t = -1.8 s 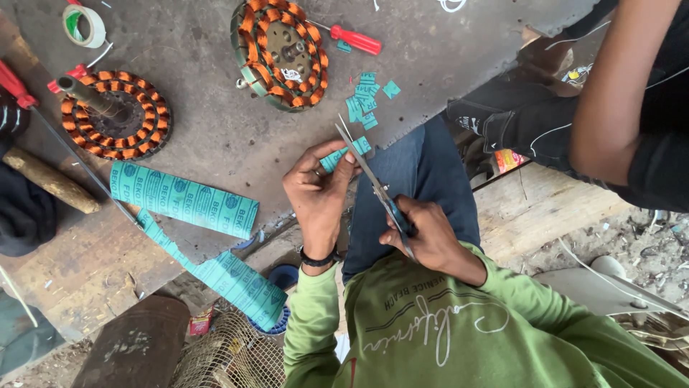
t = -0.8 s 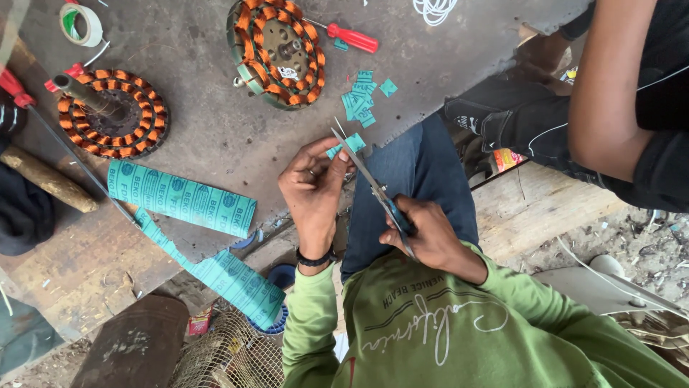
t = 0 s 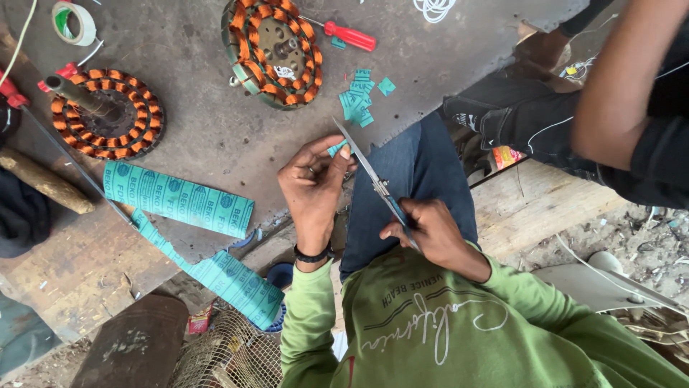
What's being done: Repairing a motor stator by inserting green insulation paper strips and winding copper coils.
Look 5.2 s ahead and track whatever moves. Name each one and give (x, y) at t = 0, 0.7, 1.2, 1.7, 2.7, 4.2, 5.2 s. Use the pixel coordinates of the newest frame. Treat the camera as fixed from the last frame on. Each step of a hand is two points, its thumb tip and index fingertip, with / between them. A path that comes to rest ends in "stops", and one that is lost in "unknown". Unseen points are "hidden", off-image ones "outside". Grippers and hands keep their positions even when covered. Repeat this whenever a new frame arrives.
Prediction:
large blue-handled scissors: (380, 188) (387, 190) (391, 198) (395, 200) (400, 203) (415, 117) (397, 86)
copper-wound stator with green insulation: (274, 52) (274, 52) (274, 52) (274, 52) (274, 52) (274, 52) (281, 95)
short green insulation paper strip: (337, 149) (333, 145) (344, 139) (351, 140) (356, 141) (343, 231) hidden
left hand: (348, 151)/(340, 137) (333, 150)/(322, 135) (348, 149)/(335, 130) (359, 152)/(347, 130) (349, 147)/(343, 127) (336, 225)/(335, 210) (209, 124)/(206, 84)
right hand: (383, 229)/(399, 229) (388, 233)/(398, 226) (395, 238)/(400, 232) (396, 237)/(406, 235) (397, 243)/(406, 235) (433, 174)/(436, 152) (376, 94)/(335, 68)

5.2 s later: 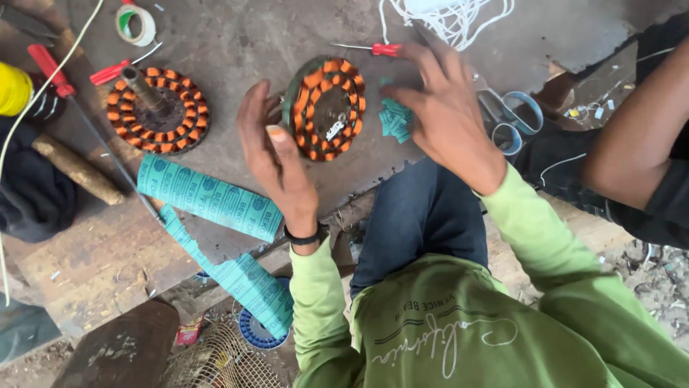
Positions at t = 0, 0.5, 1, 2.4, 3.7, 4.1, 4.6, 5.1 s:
copper-wound stator with green insulation: (326, 109) (315, 130) (321, 190) (335, 177) (332, 185) (337, 170) stops
small red-handled screwdriver: (382, 50) (382, 50) (382, 50) (365, 112) (389, 159) (413, 50) (382, 67) (361, 77)
left hand: (278, 125)/(275, 89) (314, 132)/(264, 99) (326, 192)/(291, 151) (343, 175)/(316, 147) (341, 181)/(318, 152) (340, 169)/(311, 149) (344, 166)/(313, 147) (345, 165)/(315, 146)
right hand: (419, 116)/(385, 89) (388, 154)/(377, 126) (378, 169)/(372, 143) (392, 90)/(375, 60) (392, 161)/(391, 153) (456, 63)/(438, 53) (414, 66)/(383, 84) (368, 83)/(365, 98)

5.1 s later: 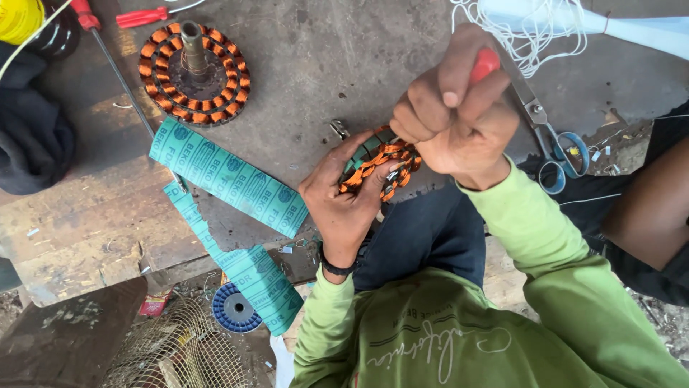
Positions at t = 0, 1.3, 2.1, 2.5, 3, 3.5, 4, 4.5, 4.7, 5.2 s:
small red-handled screwdriver: (476, 75) (423, 77) (431, 81) stops
small green insulation paper piece: hidden hidden hidden hidden (459, 124) (397, 140) (403, 140) (403, 145) (401, 147) (399, 155)
left hand: (395, 161)/(369, 135) (365, 148)/(352, 140) (358, 114)/(365, 131) (367, 125)/(365, 100) (395, 144)/(393, 121) (395, 143)/(384, 135) (398, 143)/(390, 136) (398, 147)/(393, 137) (398, 152)/(393, 139) (401, 161)/(390, 150)
right hand: (472, 83)/(456, 98) (436, 100)/(428, 76) (454, 152)/(456, 136) (454, 150)/(459, 138) (462, 128)/(456, 117) (411, 138)/(406, 126) (411, 144)/(406, 127) (410, 149)/(412, 135) (409, 149)/(412, 136) (420, 153)/(410, 151)

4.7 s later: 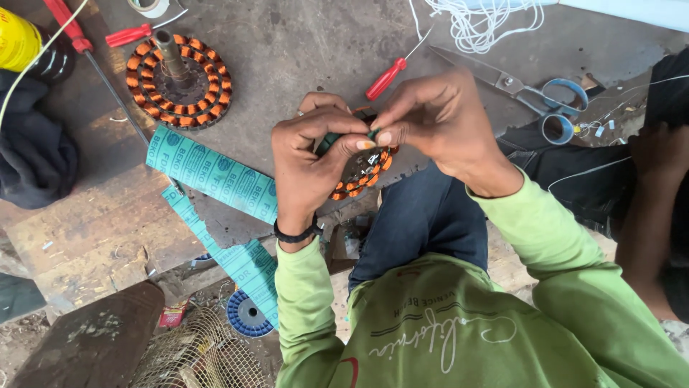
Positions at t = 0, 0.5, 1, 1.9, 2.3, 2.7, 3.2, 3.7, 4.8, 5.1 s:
copper-wound stator with green insulation: (356, 157) (356, 157) (356, 157) (362, 149) (363, 157) (358, 163) (360, 163) (361, 164) (371, 162) (376, 166)
small green insulation paper piece: (372, 135) (371, 143) (366, 143) (375, 127) (372, 145) (373, 156) (376, 157) (378, 156) (385, 163) (387, 165)
left hand: (371, 140)/(364, 128) (374, 149)/(361, 138) (369, 144)/(358, 135) (383, 152)/(358, 108) (379, 163)/(358, 124) (378, 170)/(360, 132) (383, 171)/(365, 135) (384, 170)/(369, 133) (378, 165)/(376, 129) (380, 174)/(380, 135)
right hand: (380, 137)/(382, 123) (392, 139)/(380, 137) (374, 146)/(367, 129) (396, 120)/(379, 112) (392, 125)/(380, 128) (394, 139)/(379, 141) (395, 142)/(382, 144) (399, 143)/(384, 142) (386, 166)/(383, 157) (398, 170)/(395, 152)

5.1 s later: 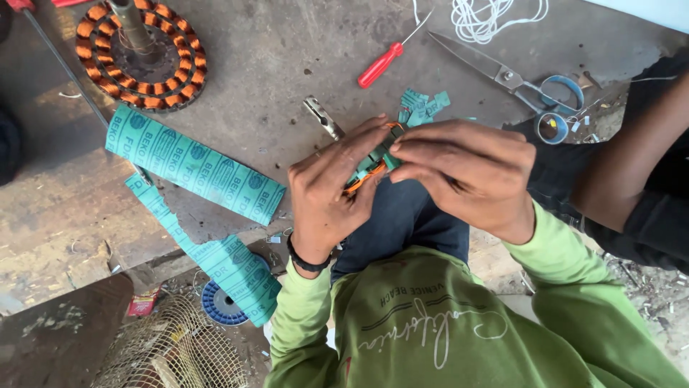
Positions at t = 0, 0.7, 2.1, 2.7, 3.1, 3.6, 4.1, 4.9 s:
copper-wound stator with green insulation: (374, 158) (376, 156) (378, 154) (376, 157) (369, 149) (356, 151) (361, 149) (374, 156)
left hand: (379, 168)/(382, 126) (386, 167)/(385, 125) (387, 161)/(386, 122) (390, 160)/(386, 123) (381, 153)/(377, 117) (375, 154)/(364, 119) (383, 153)/(373, 115) (381, 160)/(386, 121)
right hand: (401, 165)/(400, 147) (425, 140)/(408, 138) (409, 139)/(413, 134) (406, 146)/(411, 138) (402, 143)/(401, 135) (386, 145)/(383, 130) (395, 140)/(391, 135) (398, 172)/(396, 149)

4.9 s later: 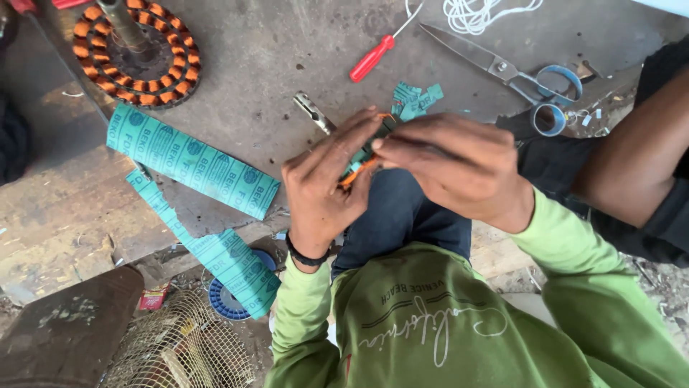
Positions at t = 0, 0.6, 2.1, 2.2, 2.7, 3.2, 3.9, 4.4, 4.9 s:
copper-wound stator with green insulation: (364, 154) (351, 153) (334, 154) (334, 154) (334, 154) (334, 154) (334, 154) (338, 159) (340, 162)
small green insulation paper piece: hidden (370, 164) (347, 136) (344, 136) (345, 141) (341, 145) (347, 146) (350, 146) (353, 156)
left hand: (372, 158)/(374, 119) (360, 160)/(354, 127) (343, 135)/(329, 128) (342, 135)/(330, 129) (350, 142)/(335, 132) (346, 146)/(332, 133) (315, 128)/(306, 120) (354, 161)/(333, 123) (362, 165)/(342, 127)
right hand: (388, 169)/(384, 147) (380, 157)/(384, 150) (358, 134)/(350, 123) (354, 137)/(349, 125) (352, 132)/(353, 129) (346, 145)/(344, 130) (368, 125)/(362, 116) (372, 131)/(355, 128) (373, 143)/(358, 144)

